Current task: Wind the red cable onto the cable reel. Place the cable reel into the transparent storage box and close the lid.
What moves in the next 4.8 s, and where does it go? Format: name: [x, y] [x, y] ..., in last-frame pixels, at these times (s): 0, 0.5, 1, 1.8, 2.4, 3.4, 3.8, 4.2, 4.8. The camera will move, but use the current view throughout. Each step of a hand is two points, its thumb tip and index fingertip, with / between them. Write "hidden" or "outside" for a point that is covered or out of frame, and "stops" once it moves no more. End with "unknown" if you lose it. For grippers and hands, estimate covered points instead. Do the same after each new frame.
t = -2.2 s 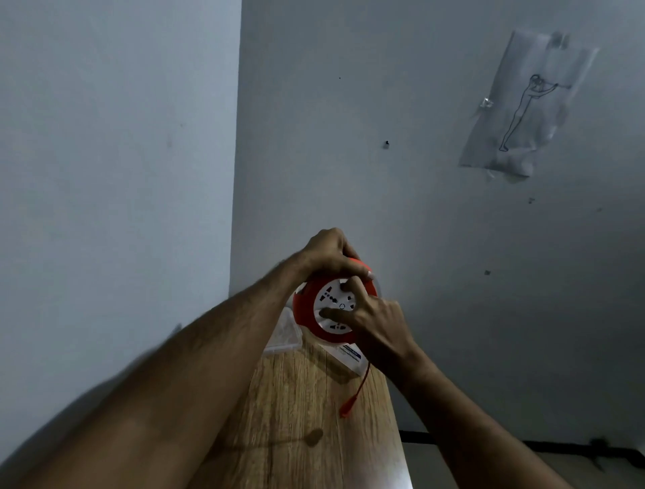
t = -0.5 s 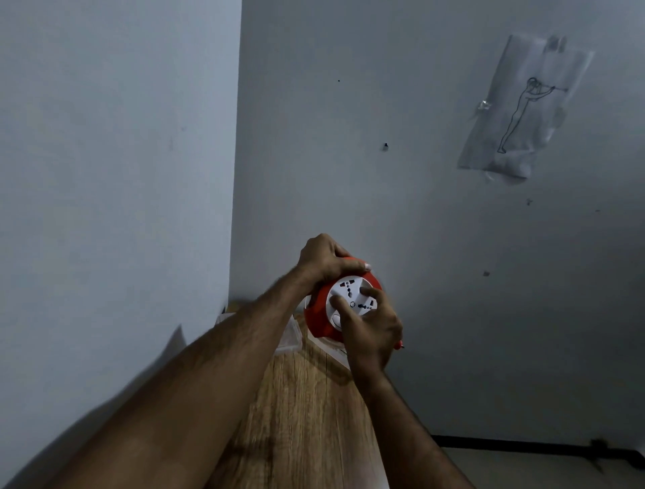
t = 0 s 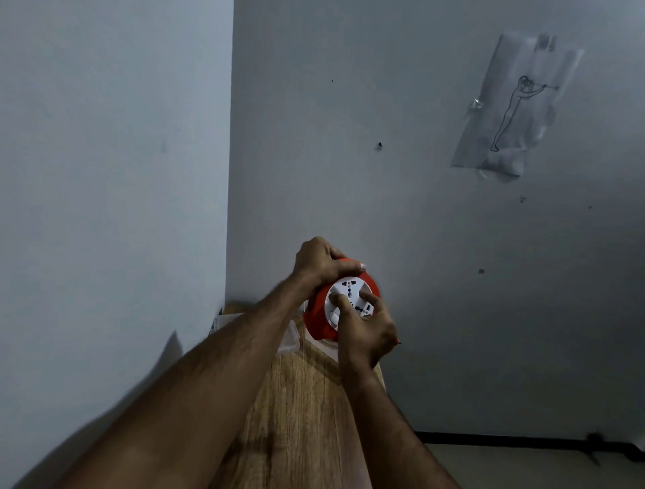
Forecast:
red and white cable reel: [345, 301] [348, 304] [337, 317] [267, 434] outside outside outside stops
transparent storage box: [326, 349] [326, 349] [326, 349] [326, 349] [326, 349] [326, 349] [326, 349] [326, 349] [369, 292]
left hand: [364, 265]/[350, 264] [353, 260]/[341, 265] [326, 269]/[319, 279] [242, 380]/[240, 379] [206, 463]/[198, 455] [181, 479]/[180, 473] [203, 429]/[209, 433] [281, 349]/[285, 345] [319, 304]/[319, 302]
right hand: [340, 290]/[368, 287] [397, 319]/[388, 327] [366, 311]/[365, 311] [303, 393]/[303, 393] [267, 469]/[272, 469] [237, 482]/[243, 472] [271, 452]/[278, 438] [338, 384]/[336, 378] [369, 340]/[378, 336]

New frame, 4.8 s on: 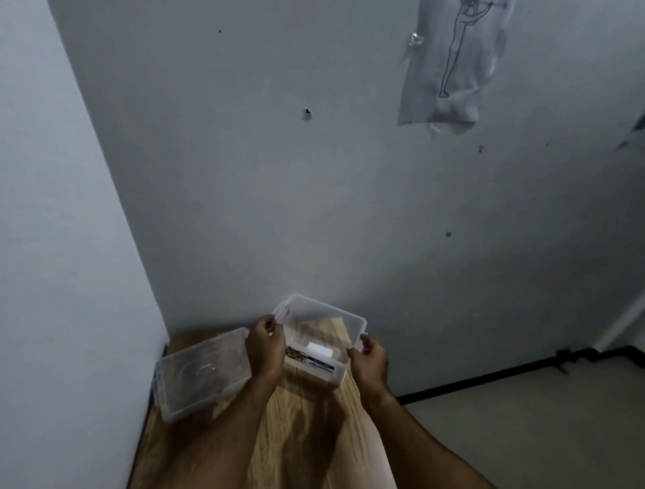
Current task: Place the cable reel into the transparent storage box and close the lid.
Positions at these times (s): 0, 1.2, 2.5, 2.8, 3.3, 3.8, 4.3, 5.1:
red and white cable reel: outside outside outside outside outside outside outside [350, 461]
transparent storage box: [317, 340] [321, 337] outside outside stops
left hand: [275, 323]/[275, 320] [280, 316]/[276, 321] outside [266, 484]/[254, 476] outside outside outside [328, 463]/[310, 446]
right hand: [342, 349]/[351, 339] [361, 334]/[363, 326] [405, 463]/[409, 434] [398, 447]/[402, 407] outside outside outside/[200, 465] [379, 477]/[388, 458]

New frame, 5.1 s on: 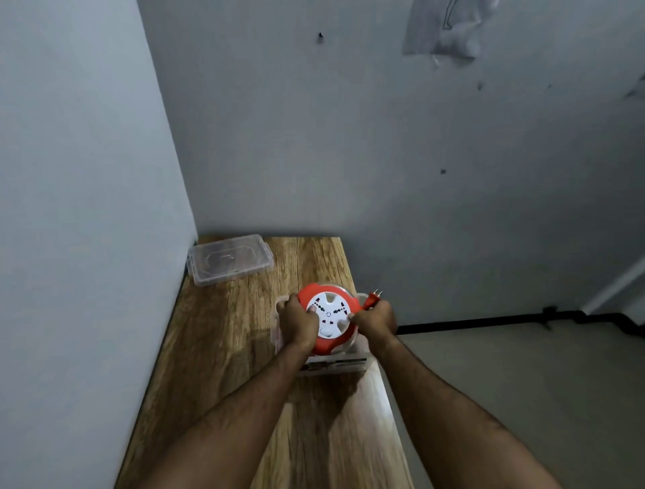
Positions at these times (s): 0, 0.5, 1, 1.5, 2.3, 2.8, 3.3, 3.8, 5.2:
red and white cable reel: [329, 317] [321, 334] [297, 320] stops
transparent storage box: [328, 343] [328, 343] [328, 343] [314, 329] [297, 330] stops
transparent box lid: [230, 259] [230, 259] [230, 259] [230, 259] [230, 259] [230, 259] [230, 256] [239, 253] [294, 306]
left hand: [311, 307]/[299, 299] [298, 331]/[293, 326] [284, 306]/[279, 298] [275, 314]/[270, 317] [257, 272]/[253, 279] [212, 243]/[196, 253] [213, 253]/[190, 262] [216, 250]/[197, 262] [253, 303]/[242, 301]
right hand: [345, 318]/[354, 309] [346, 328]/[350, 319] [364, 314]/[377, 305] [356, 307]/[358, 305] [343, 274]/[349, 268] [289, 237]/[294, 229] [260, 247]/[270, 241] [270, 243]/[278, 240] [344, 306]/[347, 299]

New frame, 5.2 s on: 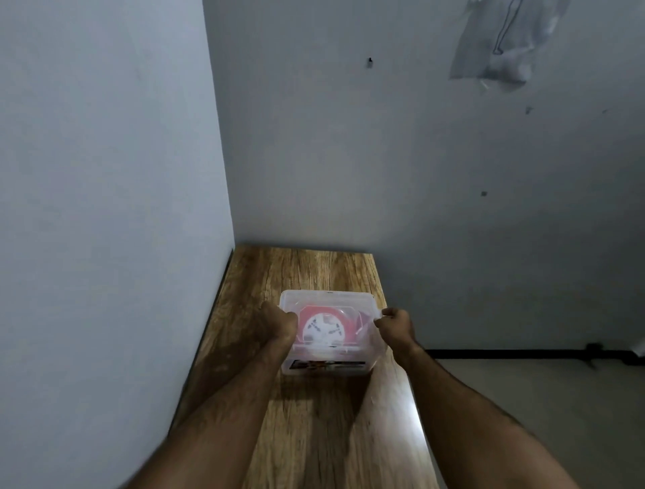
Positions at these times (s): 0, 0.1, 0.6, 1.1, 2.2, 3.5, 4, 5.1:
left hand: [290, 313]/[279, 309] [289, 319]/[277, 313] [300, 327]/[277, 314] [344, 331]/[324, 302] [337, 333]/[323, 304] [289, 313]/[291, 323] [287, 312]/[276, 315] [290, 303]/[283, 319]
right hand: [379, 323]/[382, 316] [378, 325]/[383, 318] [374, 326]/[382, 317] [376, 329]/[373, 332] [349, 320]/[355, 298] [338, 330]/[338, 305] [337, 332]/[337, 305] [359, 317]/[361, 314]

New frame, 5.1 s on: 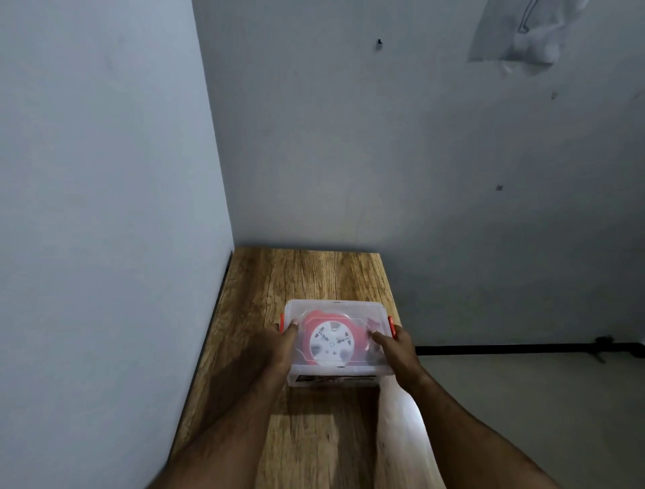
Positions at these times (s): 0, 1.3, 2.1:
red and white cable reel: [334, 340] [319, 256] [318, 252]
transparent storage box: [338, 349] [321, 264] [321, 260]
transparent box lid: [337, 336] [321, 254] [321, 249]
left hand: [294, 317]/[287, 332] [290, 243]/[285, 256] [317, 262]/[309, 268]
right hand: [370, 330]/[372, 325] [347, 250]/[350, 251] [323, 263]/[328, 247]

